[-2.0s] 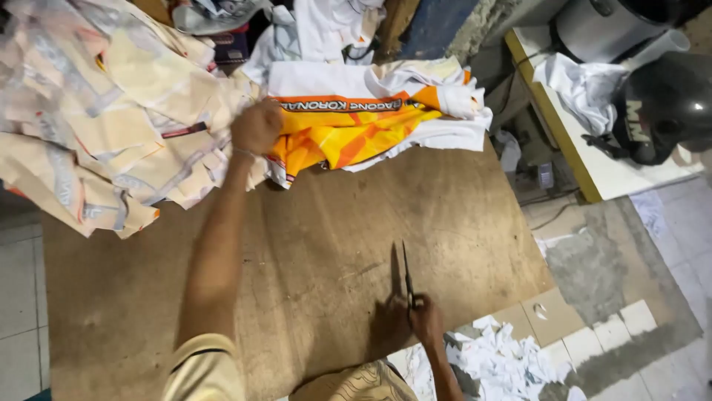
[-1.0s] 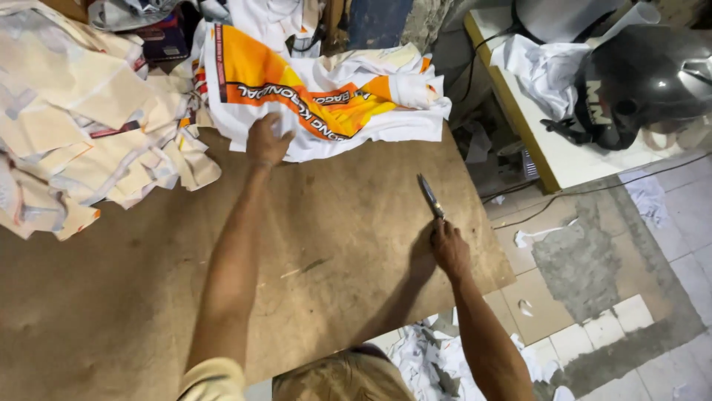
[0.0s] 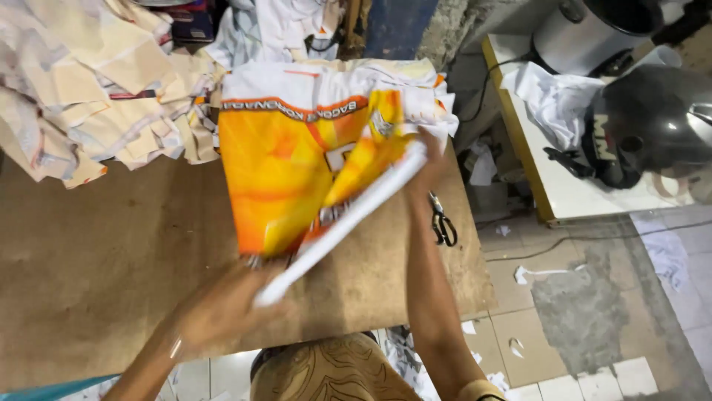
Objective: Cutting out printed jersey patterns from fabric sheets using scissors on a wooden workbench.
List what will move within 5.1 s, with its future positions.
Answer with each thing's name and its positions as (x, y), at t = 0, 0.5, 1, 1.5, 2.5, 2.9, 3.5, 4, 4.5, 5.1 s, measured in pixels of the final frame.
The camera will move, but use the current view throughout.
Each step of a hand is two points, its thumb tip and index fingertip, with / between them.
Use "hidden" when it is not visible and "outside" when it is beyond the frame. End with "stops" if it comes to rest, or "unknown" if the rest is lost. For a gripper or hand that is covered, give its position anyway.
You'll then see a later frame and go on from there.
black-handled scissors: (439, 217) (439, 217) (439, 217) (439, 217) (439, 217) (439, 217) (433, 210) (437, 326) (376, 316) (310, 315)
orange Team Lakay jersey fabric sheet: (311, 184) (294, 240) (300, 91) (222, 143) (222, 241) (243, 237) (281, 225) (281, 225) (281, 225) (283, 219)
orange number 21 jersey back panel: hidden hidden hidden hidden (117, 339) (84, 335) (136, 324) (136, 324) (136, 324) (115, 333)
left hand: (286, 301)/(287, 276) (124, 382)/(136, 350) unknown
right hand: (419, 146)/(417, 130) (469, 349)/(468, 342) (562, 103)/(567, 104) (451, 225)/(429, 199) (307, 307)/(326, 272) (355, 284)/(359, 273) (436, 225)/(443, 219) (452, 349)/(448, 323) (392, 336)/(396, 313) (316, 332)/(333, 301)

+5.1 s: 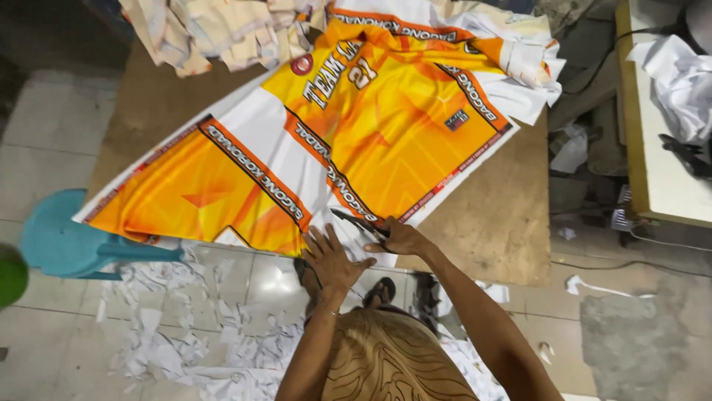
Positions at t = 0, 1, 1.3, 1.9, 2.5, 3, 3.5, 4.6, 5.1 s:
black-handled scissors: (365, 226) (301, 201) (286, 197) (239, 174) (201, 142) (170, 106) (353, 171) (514, 188) (514, 188)
orange Team Lakay jersey fabric sheet: (356, 139) (332, 137) (336, 135) (348, 138) (373, 132) (373, 132) (373, 132) (348, 195) (315, 188)
orange number 21 jersey back panel: (200, 195) (173, 188) (170, 188) (166, 197) (179, 201) (206, 206) (231, 198) (338, 16) (338, 16)
left hand: (377, 261)/(327, 226) (302, 233)/(256, 193) (283, 219)/(244, 185) (282, 240)/(241, 197) (296, 247)/(249, 204) (301, 256)/(273, 213) (238, 119)/(229, 122) (360, 272)/(372, 269) (275, 179)/(261, 159)
right hand: (362, 249)/(381, 231) (311, 234)/(334, 224) (290, 228)/(319, 221) (245, 191)/(266, 193) (200, 138)/(227, 157) (172, 99)/(196, 124) (356, 198)/(361, 193) (382, 160)/(382, 158) (368, 215)/(371, 198)

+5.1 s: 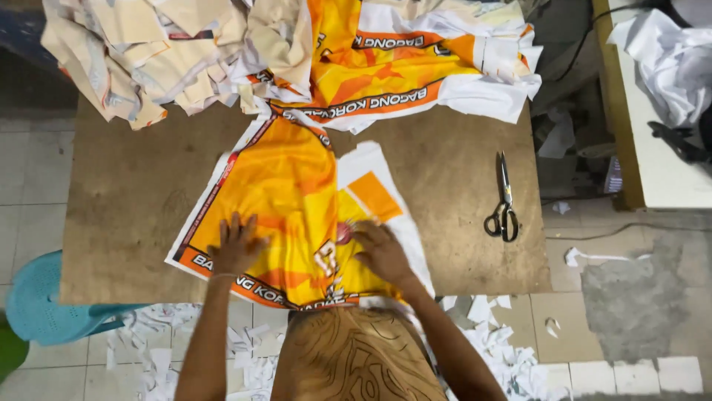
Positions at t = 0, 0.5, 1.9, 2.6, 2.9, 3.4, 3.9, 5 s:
orange Team Lakay jersey fabric sheet: (300, 228) (296, 233) (306, 176) (314, 180) (315, 195) (331, 249) (336, 230) (335, 186)
left hand: (257, 233)/(239, 213) (298, 201)/(286, 171) (264, 163)/(241, 140) (183, 241)/(177, 244) (181, 272)/(171, 274) (190, 342)/(189, 325) (175, 267)/(169, 278) (218, 139)/(213, 138)
right hand: (359, 255)/(359, 235) (385, 198)/(401, 174) (394, 139)/(412, 116) (470, 246)/(478, 253) (467, 261)/(486, 257) (509, 337)/(515, 325) (520, 274)/(516, 271) (487, 154)/(494, 144)

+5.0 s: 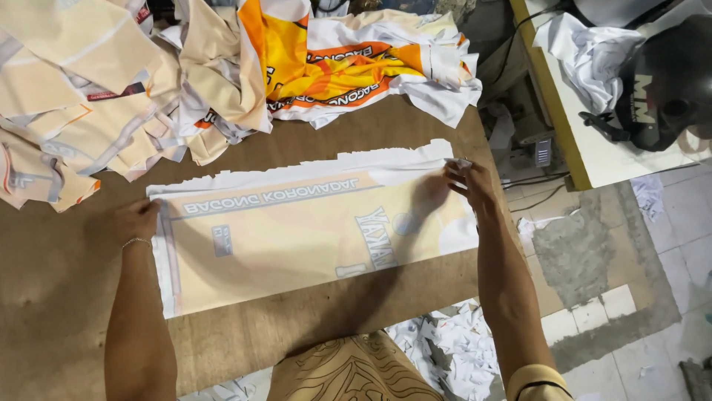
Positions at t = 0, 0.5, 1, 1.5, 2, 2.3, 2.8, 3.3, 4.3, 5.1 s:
black-handled scissors: (471, 201) (471, 201) (471, 201) (471, 201) (471, 201) (471, 201) (466, 203) (431, 325) (393, 297) (381, 275)
orange Team Lakay jersey fabric sheet: (311, 228) (307, 219) (248, 256) (266, 266) (280, 271) (280, 265) stops
left hand: (162, 199)/(154, 198) (160, 241)/(142, 240) (139, 272)/(110, 267) (339, 255)/(336, 234) (379, 266)/(377, 248) (384, 249)/(378, 230) (376, 236)/(372, 221) (368, 250)/(370, 233) (369, 253)/(368, 239) (351, 246)/(366, 227)
right hand: (456, 170)/(458, 157) (418, 227)/(427, 219) (414, 252)/(425, 249) (413, 242)/(421, 241) (413, 242)/(421, 234) (460, 226)/(455, 223) (464, 231)/(475, 222) (425, 358)/(438, 338) (389, 325)/(396, 313) (368, 304)/(379, 294)

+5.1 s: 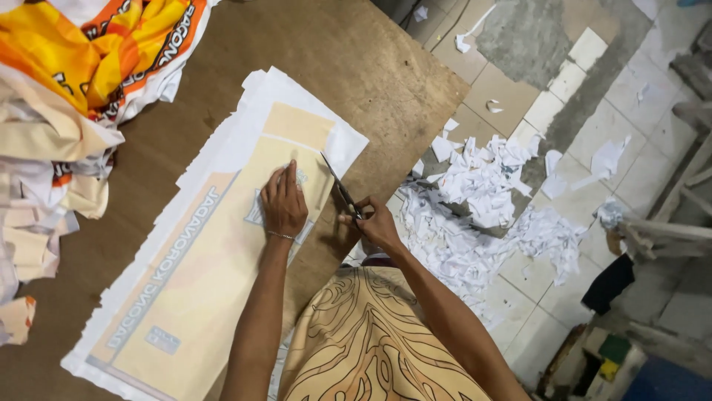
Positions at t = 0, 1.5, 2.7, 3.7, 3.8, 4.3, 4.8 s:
black-handled scissors: (343, 189) (317, 166) (361, 121) (340, 111) (339, 110) (315, 103) (290, 66)
left hand: (296, 186)/(294, 160) (269, 188)/(265, 166) (314, 178)/(295, 158) (322, 177)/(296, 158) (322, 176)/(295, 157) (324, 174)/(294, 154) (348, 125)/(311, 118)
right hand: (348, 222)/(353, 207) (300, 171)/(313, 183) (387, 136)/(378, 124) (356, 134)/(365, 117) (353, 136)/(364, 117) (333, 121)/(337, 110) (317, 66)/(298, 53)

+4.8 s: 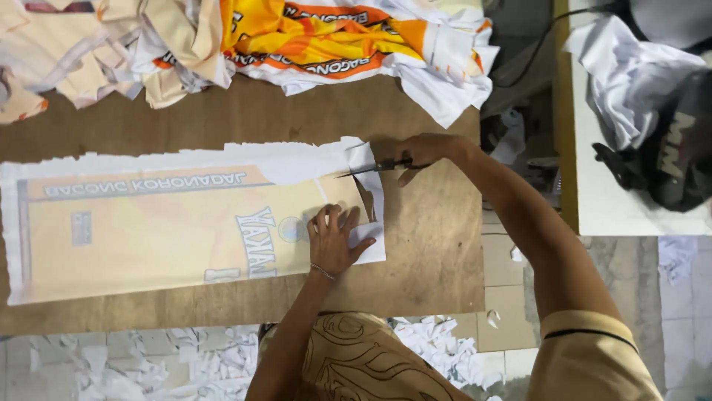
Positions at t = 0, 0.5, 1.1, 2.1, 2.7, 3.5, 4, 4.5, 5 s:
black-handled scissors: (380, 166) (368, 155) (347, 165) (319, 194) (304, 193) (266, 205) (291, 186) (272, 160) (254, 164)
left hand: (373, 242)/(356, 209) (376, 233)/(356, 205) (373, 233)/(354, 206) (238, 236)/(231, 222) (248, 246)/(228, 223) (247, 249)/(223, 226) (247, 247)/(226, 224) stops
right hand: (396, 190)/(396, 162) (388, 169)/(385, 151) (370, 183)/(367, 159) (329, 220)/(340, 194) (313, 223)/(329, 196) (263, 228)/(278, 225) (301, 219)/(318, 187) (286, 179)/(294, 158) (265, 192)/(276, 161)

